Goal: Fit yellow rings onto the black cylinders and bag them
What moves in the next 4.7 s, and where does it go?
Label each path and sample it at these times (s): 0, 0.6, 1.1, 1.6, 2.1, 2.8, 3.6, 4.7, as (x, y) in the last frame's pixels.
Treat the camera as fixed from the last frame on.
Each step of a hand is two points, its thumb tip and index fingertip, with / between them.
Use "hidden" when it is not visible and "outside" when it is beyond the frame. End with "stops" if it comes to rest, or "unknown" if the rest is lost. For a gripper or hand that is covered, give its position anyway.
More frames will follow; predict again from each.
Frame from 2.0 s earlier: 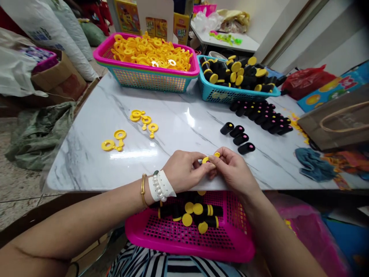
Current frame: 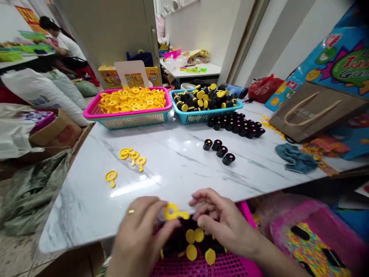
black cylinder: (229, 158) (223, 165) (199, 183) (203, 183) (204, 181) (202, 182) hidden hidden
yellow ring with tab: (172, 212) (231, 169) (206, 182) (207, 181) (207, 181) (206, 180) hidden hidden
black cylinder: (208, 144) (208, 144) (208, 144) (208, 144) (208, 144) (208, 144) (208, 144) (193, 181)
yellow ring with tab: (111, 177) (111, 177) (111, 177) (111, 177) (111, 177) (111, 177) (142, 187) (203, 184)
left hand: (170, 218)/(166, 204) (226, 172)/(218, 159) (209, 191)/(204, 182) (211, 189)/(204, 185) (214, 190)/(208, 178) (212, 189)/(208, 181) (146, 184)/(141, 185) (195, 190)/(196, 179)
right hand: (196, 217)/(194, 204) (231, 166)/(223, 163) (208, 182)/(207, 176) (203, 178)/(210, 178) (208, 177)/(212, 178) (204, 178)/(205, 176) (197, 213)/(188, 202) (203, 183)/(204, 180)

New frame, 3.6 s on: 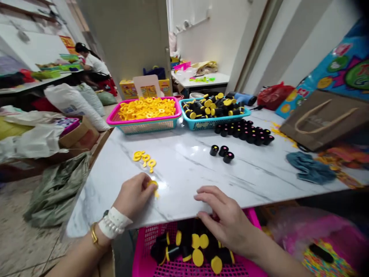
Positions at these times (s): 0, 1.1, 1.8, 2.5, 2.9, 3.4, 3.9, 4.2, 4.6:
black cylinder: (214, 150) (200, 184) (198, 187) (200, 185) (200, 186) (206, 223) hidden hidden hidden
yellow ring with tab: (153, 185) (209, 186) (201, 186) (202, 184) (203, 186) (211, 223) hidden hidden hidden
yellow ring with tab: (152, 164) (152, 164) (152, 164) (152, 164) (152, 164) (152, 164) (170, 172) (199, 178) (208, 203)
left hand: (156, 183)/(152, 184) (202, 192)/(203, 182) (207, 193)/(206, 188) (207, 194)/(204, 184) (206, 193)/(207, 190) (215, 237)/(206, 216) (169, 174)/(168, 171) (192, 169)/(196, 170) (214, 153)/(212, 143)
right hand: (203, 213)/(195, 201) (209, 185)/(211, 182) (197, 179)/(207, 181) (203, 177)/(208, 184) (198, 182)/(205, 183) (205, 223)/(208, 220) (215, 205)/(217, 206) (198, 191)/(196, 174) (216, 206)/(201, 194)

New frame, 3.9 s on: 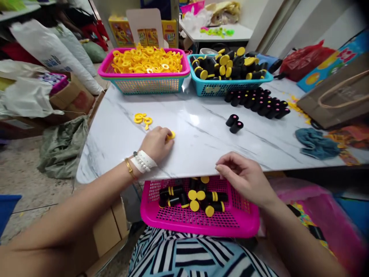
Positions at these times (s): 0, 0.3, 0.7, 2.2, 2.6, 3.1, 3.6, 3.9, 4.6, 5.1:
black cylinder: (232, 120) (232, 120) (232, 120) (187, 151) (187, 155) (187, 158) (189, 158) (190, 160) (192, 160) (193, 162)
yellow ring with tab: (171, 136) (202, 143) (208, 165) hidden (185, 202) (193, 156) (192, 155) (194, 159) stops
left hand: (171, 138)/(170, 134) (196, 134)/(200, 135) (220, 120)/(219, 109) (192, 158)/(191, 148) (191, 161)/(191, 152) (196, 164)/(194, 156) (195, 164)/(192, 158) (198, 166)/(194, 161) (195, 155)/(198, 169) (200, 167)/(200, 158)
right hand: (217, 165)/(218, 166) (200, 154)/(200, 138) (215, 167)/(203, 156) (186, 191)/(186, 188) (187, 197)/(183, 199) (193, 155)/(189, 145) (187, 151)/(194, 154) (187, 152)/(195, 154) (192, 153)/(196, 155) (207, 156)/(204, 154)

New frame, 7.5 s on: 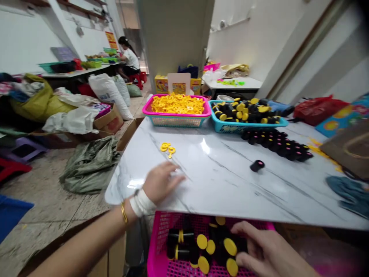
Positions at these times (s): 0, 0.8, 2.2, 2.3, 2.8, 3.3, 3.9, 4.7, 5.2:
black cylinder: (257, 165) (199, 189) (205, 195) (205, 196) (210, 194) (205, 196) (203, 192) (209, 195) (212, 197)
yellow ring with tab: (172, 151) (206, 166) (199, 192) (199, 194) (198, 193) (198, 190) (202, 191) (198, 190) (201, 194)
left hand: (183, 182)/(181, 172) (202, 194)/(206, 182) (207, 201)/(201, 194) (207, 201)/(200, 195) (206, 201)/(199, 197) (202, 191)/(200, 195) (204, 197)/(205, 191) (208, 199)/(205, 193) (208, 202)/(204, 196)

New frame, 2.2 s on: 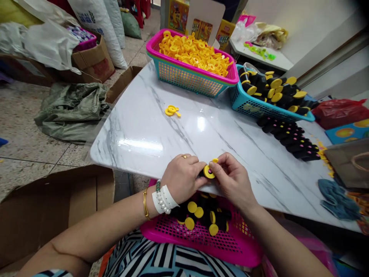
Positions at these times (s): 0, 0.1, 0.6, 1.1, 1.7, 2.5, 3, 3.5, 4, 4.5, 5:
black cylinder: (203, 171) (203, 172) (206, 171) (204, 171) (208, 171) (207, 171) (209, 174) (209, 177) (207, 169) (209, 171) (210, 176)
yellow ring with tab: (210, 171) (210, 173) (209, 172) (210, 169) (213, 170) (212, 170) (212, 173) (213, 174) (214, 171) (214, 167) (215, 177)
left hand: (212, 179)/(205, 171) (212, 180)/(204, 172) (211, 179)/(203, 173) (212, 170)/(208, 173) (213, 177)/(214, 171) (213, 178)/(211, 171) (213, 181)/(209, 173) (215, 172)/(213, 180) (213, 179)/(213, 177) (218, 178)/(217, 172) (215, 186)/(216, 181)
right hand: (210, 163)/(215, 168) (212, 163)/(216, 167) (210, 163)/(213, 166) (208, 162)/(211, 166) (216, 171)/(213, 168) (214, 165)/(218, 166) (213, 165)/(218, 168) (213, 166)/(219, 171) (214, 168)/(217, 168) (215, 170)/(218, 169) (216, 165)/(217, 167)

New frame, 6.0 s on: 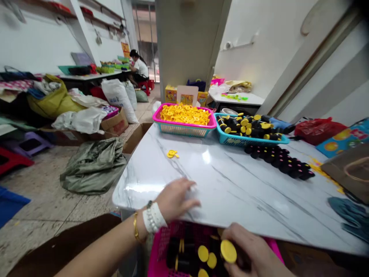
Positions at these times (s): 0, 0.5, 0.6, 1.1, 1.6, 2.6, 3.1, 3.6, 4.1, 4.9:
bunch of black cylinders: (293, 166) (293, 166) (293, 166) (293, 166) (287, 160) (289, 169) (288, 172) (276, 175) (264, 175) (268, 178)
left hand: (197, 201)/(195, 184) (191, 164)/(192, 156) (189, 163)/(191, 157) (258, 177)/(254, 168) (282, 173)/(272, 158) (290, 180)/(274, 158) (292, 186)/(276, 158) (276, 188)/(263, 163) (260, 187)/(248, 162) (217, 201)/(217, 193)
right hand: (229, 257)/(222, 246) (307, 161)/(308, 162) (322, 150)/(315, 155) (306, 144)/(294, 150) (294, 148)/(284, 151) (289, 157)/(281, 158) (285, 159)/(279, 160) (266, 158)/(262, 159) (258, 156)/(252, 158) (279, 157)/(269, 159)

